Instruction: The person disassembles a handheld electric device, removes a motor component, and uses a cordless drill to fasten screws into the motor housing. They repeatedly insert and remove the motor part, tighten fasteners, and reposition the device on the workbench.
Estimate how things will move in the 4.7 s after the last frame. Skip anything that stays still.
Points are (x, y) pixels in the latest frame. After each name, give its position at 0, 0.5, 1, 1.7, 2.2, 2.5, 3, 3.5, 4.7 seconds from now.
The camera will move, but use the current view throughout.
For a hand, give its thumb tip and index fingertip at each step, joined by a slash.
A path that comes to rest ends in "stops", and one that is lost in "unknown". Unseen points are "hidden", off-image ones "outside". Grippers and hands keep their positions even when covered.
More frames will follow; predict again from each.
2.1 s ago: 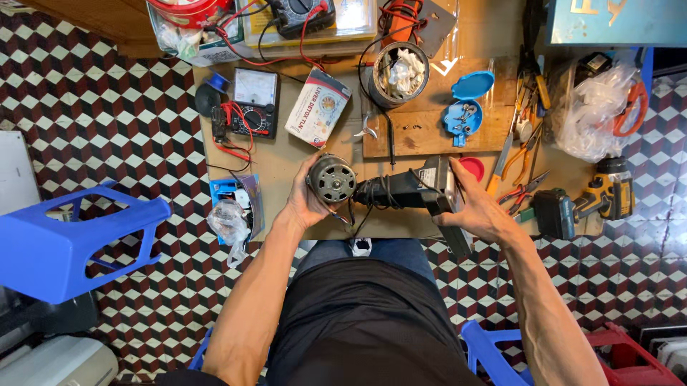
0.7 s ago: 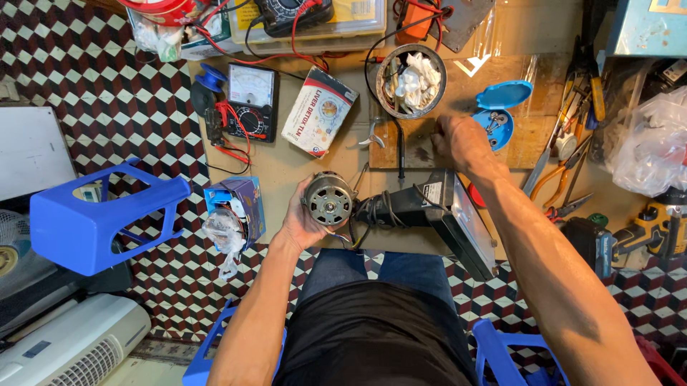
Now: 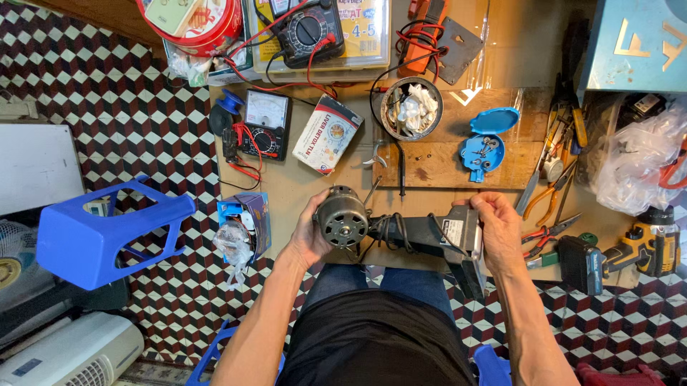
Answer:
fan motor with dark grey stand and cord: (406, 231) (435, 217) (430, 229) (417, 317) outside outside (440, 285) (444, 198) (447, 180)
left hand: (322, 191)/(348, 198) (364, 150)/(386, 164) (350, 148)/(380, 166) (338, 246)/(371, 259) (337, 332)/(372, 328) (318, 347)/(368, 327) (341, 200)/(393, 211) (395, 79)/(427, 111) (397, 111)/(402, 116)
right hand: (477, 200)/(473, 201) (518, 193)/(517, 192) (533, 212)/(530, 212) (526, 308)/(523, 304) (555, 385)/(554, 374) outside/(602, 375) (581, 275)/(580, 269) (554, 207)/(553, 207) (543, 182)/(541, 185)

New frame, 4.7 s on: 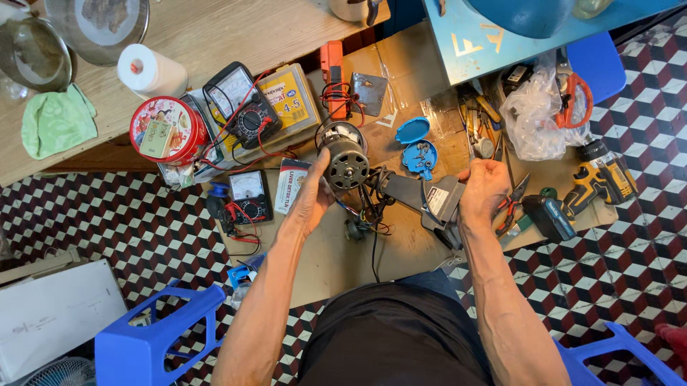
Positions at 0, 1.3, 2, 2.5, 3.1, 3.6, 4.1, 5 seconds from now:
left hand: (324, 151)/(339, 152) (333, 198)/(308, 192) (369, 181)/(315, 169) (370, 174)/(318, 166) (370, 170)/(319, 160) (372, 172)/(319, 161) (371, 175)/(319, 164) (366, 173)/(321, 162)
right hand: (476, 160)/(478, 164) (399, 163)/(399, 166) (379, 159)/(381, 158) (385, 161)/(388, 164) (380, 154)/(381, 155) (363, 156)/(362, 158) (386, 149)/(381, 148) (432, 160)/(426, 157)

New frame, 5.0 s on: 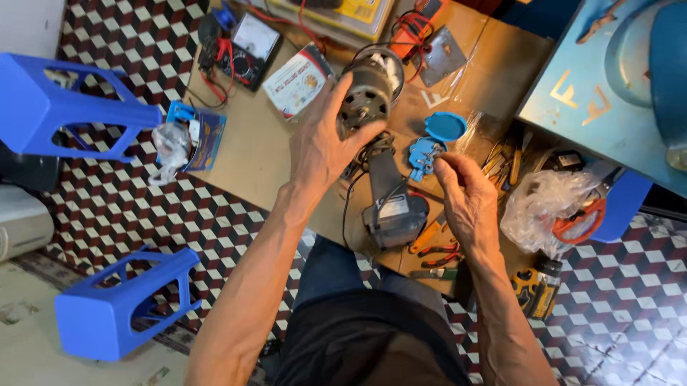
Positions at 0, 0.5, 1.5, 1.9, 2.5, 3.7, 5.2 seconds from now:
fan motor with dark grey stand and cord: (380, 163) (375, 162) (395, 170) (379, 166) stops
left hand: (376, 124)/(345, 75) (325, 82)/(339, 75) (371, 125)/(371, 126) (305, 148)/(302, 139) (366, 190)/(371, 195) (373, 135)/(355, 71) (371, 134)/(361, 74)
right hand: (439, 166)/(436, 159) (372, 216)/(408, 181) (374, 220)/(412, 188) (373, 214)/(409, 180) (382, 209)/(388, 197) (385, 126)/(391, 122) (382, 125)/(388, 113)

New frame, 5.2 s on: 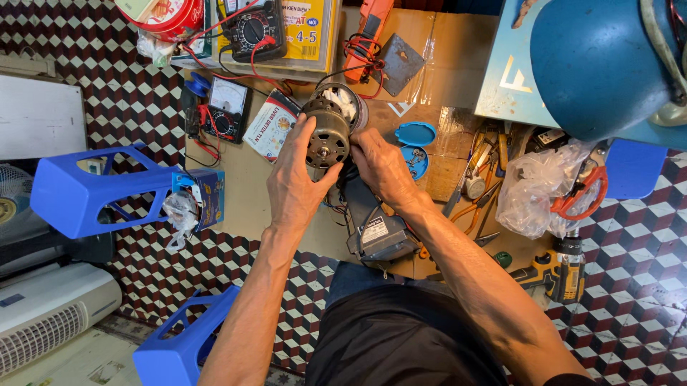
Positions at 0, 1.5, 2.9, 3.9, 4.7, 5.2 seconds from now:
left hand: (339, 165)/(310, 119) (339, 169)/(309, 125) (343, 163)/(311, 118) (350, 158)/(309, 116) (347, 173)/(305, 117) (370, 201)/(366, 181)
right hand: (351, 151)/(352, 140) (348, 150)/(345, 156) (378, 142)/(375, 133) (371, 172)/(362, 158) (366, 166)/(358, 155) (397, 185)/(391, 188)

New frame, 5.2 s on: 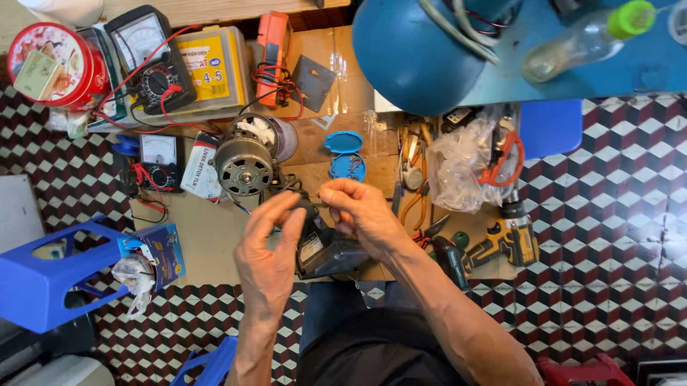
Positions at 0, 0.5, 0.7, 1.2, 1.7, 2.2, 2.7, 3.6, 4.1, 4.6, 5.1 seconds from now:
fan motor with dark grey stand and cord: (295, 209) (295, 209) (295, 209) (293, 207) (292, 214) (293, 213) (288, 211) (281, 213) stops
yellow and black cordless drill: (496, 242) (496, 242) (496, 242) (499, 244) (516, 322) (403, 288) (362, 251) (350, 246) (342, 251) stops
left hand: (297, 217)/(289, 198) (330, 245)/(330, 231) (294, 200)/(298, 190) (269, 129)/(270, 124) (264, 149)/(268, 148) (268, 151)/(266, 148) (268, 154)/(264, 150) (275, 159)/(266, 152) (276, 162)/(265, 154) (276, 161)/(260, 148) (285, 165)/(269, 147)
right hand: (328, 195)/(324, 199) (354, 233)/(341, 235) (449, 250)/(445, 237) (484, 229)/(486, 231) (502, 309)/(515, 307) (390, 298)/(401, 269) (346, 265)/(354, 227) (337, 266)/(345, 218) (341, 261)/(335, 218) (345, 256)/(330, 214) (340, 258)/(334, 219)

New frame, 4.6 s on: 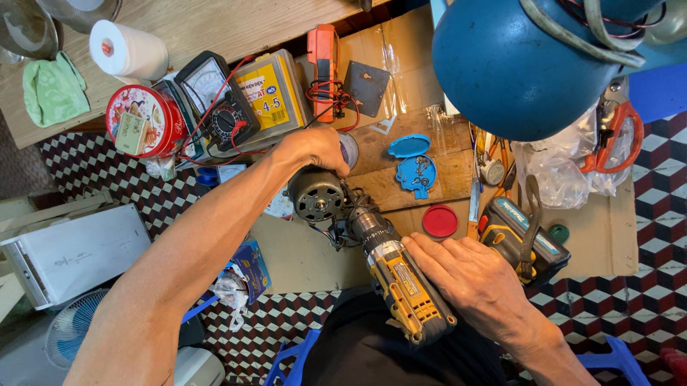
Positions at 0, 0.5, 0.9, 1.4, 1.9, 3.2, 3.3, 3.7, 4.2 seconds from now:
left hand: (341, 175)/(323, 163) (349, 176)/(331, 161) (347, 176)/(329, 165) (343, 173)/(326, 166) (342, 174)/(325, 170) (350, 170)/(326, 174) (351, 163)/(334, 169) stops
right hand: (433, 278)/(412, 237) (427, 279)/(416, 240) (428, 283)/(417, 239) (428, 282)/(418, 238) (420, 292)/(411, 241) (412, 299)/(412, 238) (412, 296)/(412, 239) stops

